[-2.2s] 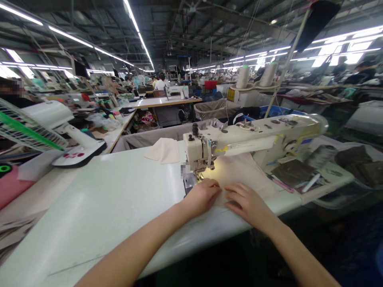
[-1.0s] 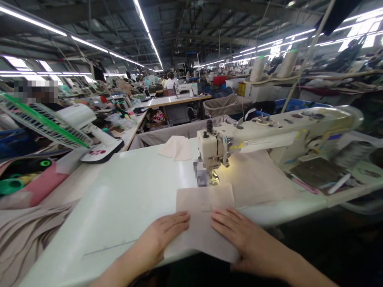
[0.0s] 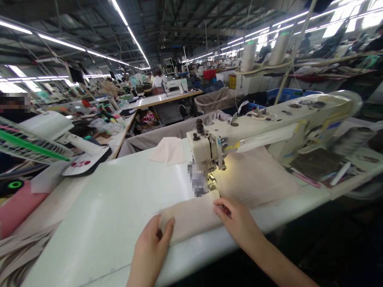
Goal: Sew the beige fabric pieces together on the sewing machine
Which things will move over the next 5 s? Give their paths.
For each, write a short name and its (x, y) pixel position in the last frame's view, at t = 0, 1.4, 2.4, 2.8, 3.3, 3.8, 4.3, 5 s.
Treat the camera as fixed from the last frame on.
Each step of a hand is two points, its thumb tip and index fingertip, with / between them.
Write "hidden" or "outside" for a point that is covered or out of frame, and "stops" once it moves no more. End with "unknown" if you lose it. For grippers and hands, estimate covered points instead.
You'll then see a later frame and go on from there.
beige fabric piece: (191, 216) (193, 221) (198, 190) (199, 179) (198, 180) (197, 178) (196, 175) (190, 160)
left hand: (172, 220)/(169, 226) (165, 217)/(163, 226) (195, 181)/(193, 172) (201, 171)/(203, 167) (200, 171)/(203, 166) (199, 169)/(201, 166) (211, 201)/(214, 199) (202, 185)/(206, 179)
right hand: (217, 208)/(214, 208) (217, 211)/(216, 211) (213, 209)/(211, 204) (211, 203)/(210, 197) (211, 203)/(210, 197) (212, 201)/(210, 196) (214, 202)/(210, 193) (212, 199)/(209, 193)

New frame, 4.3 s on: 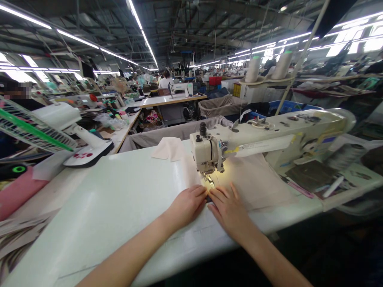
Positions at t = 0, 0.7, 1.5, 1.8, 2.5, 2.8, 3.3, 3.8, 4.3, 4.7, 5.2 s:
beige fabric piece: (194, 175) (190, 161) (185, 165) (186, 169) (176, 187) (180, 203) (181, 206) (180, 202) (180, 199) (181, 198) (180, 182)
left hand: (207, 202)/(210, 200) (200, 186)/(204, 180) (197, 187)/(198, 179) (196, 181)/(200, 176) (195, 190)/(198, 192) (203, 201)/(207, 195) (205, 205)/(210, 198) (202, 198)/(209, 189) (201, 194)/(208, 187) (207, 205)/(212, 201) (202, 185)/(205, 187)
right hand: (210, 203)/(206, 194) (208, 200)/(206, 194) (210, 205)/(207, 200) (211, 206)/(207, 200) (211, 202)/(207, 198) (210, 205)/(208, 203) (211, 206)/(211, 211) (209, 203)/(207, 200) (210, 202)/(207, 197) (211, 203)/(208, 198) (207, 194)/(205, 190)

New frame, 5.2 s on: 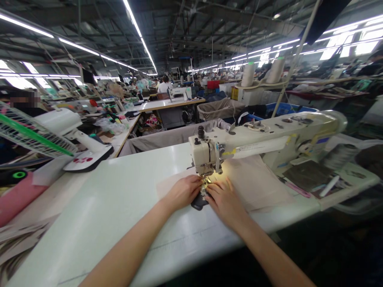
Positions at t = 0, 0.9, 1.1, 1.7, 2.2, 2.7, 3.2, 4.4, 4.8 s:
beige fabric piece: (180, 184) (179, 184) (191, 207) (192, 205) (181, 198) (181, 197) (182, 198) (179, 180) (179, 184)
left hand: (201, 188)/(205, 189) (196, 185)/(204, 184) (181, 185)/(179, 185) (176, 197)/(179, 196) (202, 197)/(207, 193) (203, 197)/(208, 192) (203, 196)/(208, 191) (201, 188)/(205, 187) (199, 189)/(204, 183)
right hand: (206, 196)/(204, 192) (210, 199)/(206, 193) (217, 196)/(211, 190) (225, 209)/(216, 212) (217, 203)/(208, 205) (217, 204)/(208, 205) (217, 204)/(207, 205) (215, 195)/(204, 194) (216, 199)/(205, 196)

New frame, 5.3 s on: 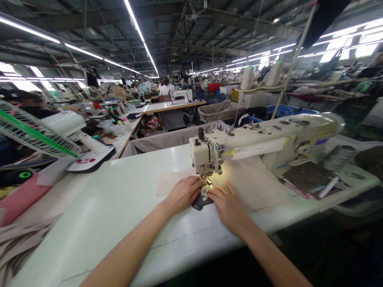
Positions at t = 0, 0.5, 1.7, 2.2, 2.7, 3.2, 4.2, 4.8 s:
beige fabric piece: (180, 182) (205, 224) (180, 180) (179, 181) (208, 230) (209, 224) (205, 207) (202, 200)
left hand: (199, 191)/(205, 184) (203, 201)/(205, 201) (197, 187)/(201, 180) (193, 183)/(198, 178) (204, 200)/(205, 197) (206, 198)/(207, 193) (205, 200)/(205, 200) (201, 196)/(205, 190)
right hand: (216, 199)/(205, 197) (213, 200)/(205, 197) (209, 205)/(203, 201) (208, 205)/(202, 202) (209, 208)/(206, 203) (210, 207)/(207, 201) (208, 201)/(206, 196) (214, 199)/(208, 195)

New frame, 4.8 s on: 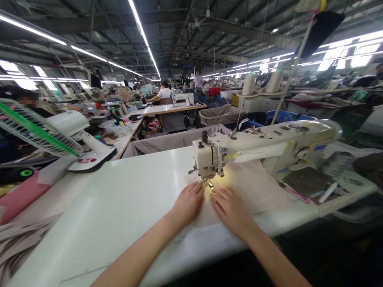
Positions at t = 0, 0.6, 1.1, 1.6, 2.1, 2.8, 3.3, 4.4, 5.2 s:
beige fabric piece: (205, 203) (182, 173) (184, 163) stops
beige fabric piece: hidden (244, 190) (237, 217) (223, 234) (225, 226) (301, 201) (203, 233) (190, 218) (191, 219)
beige fabric piece: hidden hidden hidden (191, 243) (197, 255) (245, 201) (260, 202) stops
left hand: (203, 199)/(207, 193) (194, 193)/(197, 186) (204, 233)/(215, 233) (183, 236)/(199, 229) (190, 246)/(203, 231) (248, 235)/(248, 194) (163, 226)/(156, 216) (170, 216)/(167, 231) (169, 219)/(165, 227)
right hand: (215, 202)/(210, 198) (236, 209)/(236, 213) (220, 235)/(216, 243) (228, 218)/(227, 206) (248, 196)/(247, 198) (309, 160)/(296, 157) (229, 168)/(222, 172) (213, 208)/(217, 189) (215, 210)/(211, 210)

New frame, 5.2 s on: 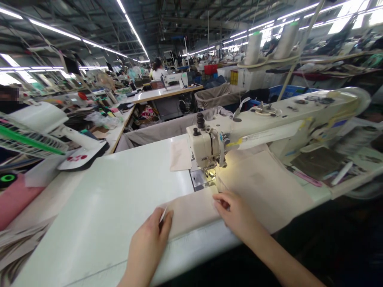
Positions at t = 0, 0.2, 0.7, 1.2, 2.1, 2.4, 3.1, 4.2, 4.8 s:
beige fabric piece: (191, 212) (191, 212) (190, 214) (192, 215) (199, 185) (200, 178) (198, 176) (192, 160) (190, 159)
left hand: (168, 215)/(166, 221) (168, 213)/(166, 220) (162, 211)/(159, 222) (162, 212)/(159, 220) (198, 176)/(197, 166) (200, 170)/(201, 162) (198, 168)/(198, 165) (203, 184)/(208, 180) (201, 179)/(205, 175)
right hand: (217, 201)/(212, 201) (217, 201)/(212, 201) (215, 203)/(214, 205) (215, 204)/(215, 203) (213, 203)/(211, 198) (212, 201)/(210, 194) (211, 200)/(210, 194) (210, 193)/(207, 185) (211, 192)/(207, 186)

